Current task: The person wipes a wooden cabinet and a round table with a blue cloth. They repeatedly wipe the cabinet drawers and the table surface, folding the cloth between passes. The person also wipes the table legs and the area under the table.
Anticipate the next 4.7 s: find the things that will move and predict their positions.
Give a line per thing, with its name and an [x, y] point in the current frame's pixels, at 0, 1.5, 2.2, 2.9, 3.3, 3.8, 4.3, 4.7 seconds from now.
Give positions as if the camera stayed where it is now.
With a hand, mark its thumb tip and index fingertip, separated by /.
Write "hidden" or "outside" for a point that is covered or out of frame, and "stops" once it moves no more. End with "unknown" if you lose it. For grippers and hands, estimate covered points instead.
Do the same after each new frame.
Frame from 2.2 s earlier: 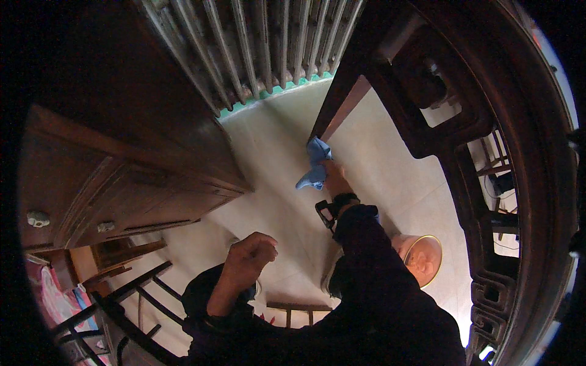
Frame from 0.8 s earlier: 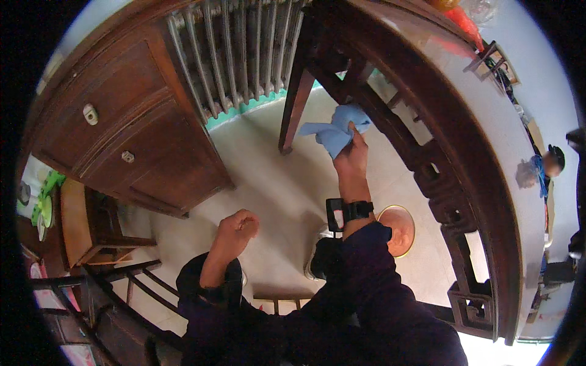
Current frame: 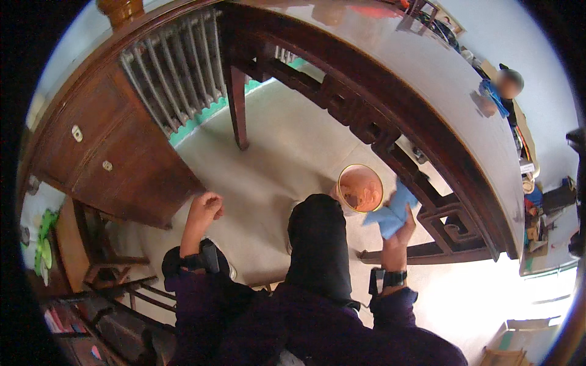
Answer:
blue cleaning cloth: [393, 212] [379, 255] [314, 167] [229, 194] [234, 196] [233, 191] stops
left hand: [221, 200]/[222, 201] [217, 207]/[218, 207] [235, 200]/[237, 195] [229, 187]/[232, 179] [230, 183]/[229, 178] [226, 184]/[230, 178] [222, 180]/[226, 176] [222, 180]/[229, 176]
right hand: [409, 205]/[400, 193] [379, 257]/[380, 253] [316, 173]/[318, 163] [233, 181]/[231, 175] [238, 185]/[238, 178] [238, 174]/[237, 171] [241, 173]/[243, 151] [236, 182]/[235, 162]

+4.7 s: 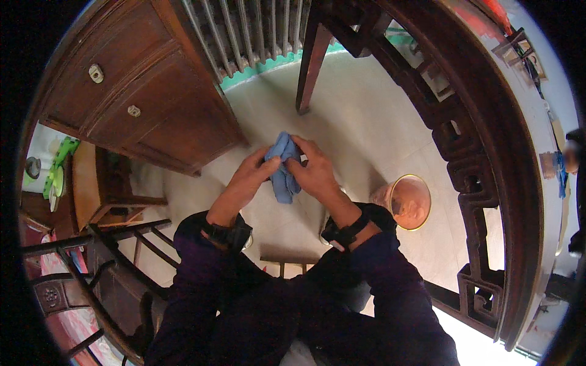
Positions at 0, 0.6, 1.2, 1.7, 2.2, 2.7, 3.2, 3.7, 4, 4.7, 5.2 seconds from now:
blue cleaning cloth: [283, 167] [285, 171] [286, 175] [285, 178] [280, 173] [272, 177] [279, 172] [289, 171] [288, 175] [281, 169] [279, 168]
left hand: [275, 157]/[283, 151] [269, 161]/[271, 153] [266, 170]/[271, 161] [266, 167]/[259, 167] [264, 164]/[258, 166] [266, 167]/[260, 166] [265, 167]/[258, 166] [263, 179]/[260, 175] [258, 171]/[255, 169] [248, 165]/[249, 157] [246, 151]/[246, 139]
right hand: [289, 161]/[294, 137] [306, 154]/[296, 142] [306, 158]/[294, 147] [303, 161]/[290, 153] [307, 158]/[295, 147] [285, 177]/[281, 160] [294, 170]/[294, 164] [306, 166]/[307, 159] [308, 166]/[309, 159] [308, 159]/[310, 154] [308, 153]/[307, 143]

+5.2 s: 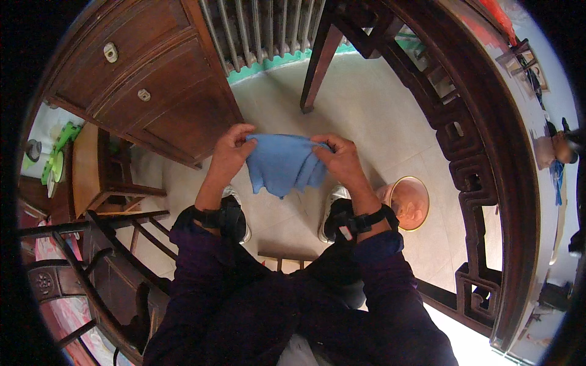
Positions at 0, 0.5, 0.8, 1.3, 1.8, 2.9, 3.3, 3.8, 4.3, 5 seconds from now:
blue cleaning cloth: [285, 162] [289, 164] [297, 162] [286, 154] [281, 164] [286, 166] [282, 162] [283, 166] [286, 180] [289, 189]
left hand: [253, 144]/[254, 131] [260, 166]/[262, 155] [278, 183]/[286, 161] [274, 167]/[283, 143] [267, 163]/[278, 148] [283, 164]/[287, 150] [283, 165]/[286, 146] [278, 167]/[283, 149] [259, 167]/[272, 157] [282, 191]/[289, 175]
right hand: [314, 148]/[313, 139] [315, 152]/[318, 145] [312, 147]/[313, 138] [300, 153]/[297, 138] [298, 156]/[302, 141] [291, 165]/[291, 135] [289, 167]/[286, 137] [294, 162]/[294, 133] [283, 193]/[278, 166] [295, 199]/[283, 181]

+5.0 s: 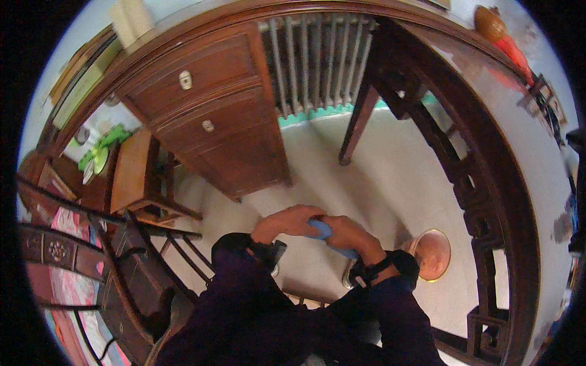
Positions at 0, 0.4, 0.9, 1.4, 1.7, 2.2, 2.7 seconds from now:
blue cleaning cloth: [323, 231] [323, 233] [321, 224] [236, 143] [149, 138] [247, 84] [232, 40]
left hand: [317, 232]/[325, 220] [311, 237]/[322, 222] [319, 239]/[328, 216] [241, 163]/[223, 154] [154, 136]/[137, 135] [265, 94]/[237, 82] [245, 69]/[230, 44]
right hand: [328, 242]/[319, 224] [331, 241]/[323, 226] [335, 227]/[327, 212] [345, 214]/[341, 199] [341, 214]/[336, 203] [340, 217]/[335, 208] [340, 217]/[335, 208]

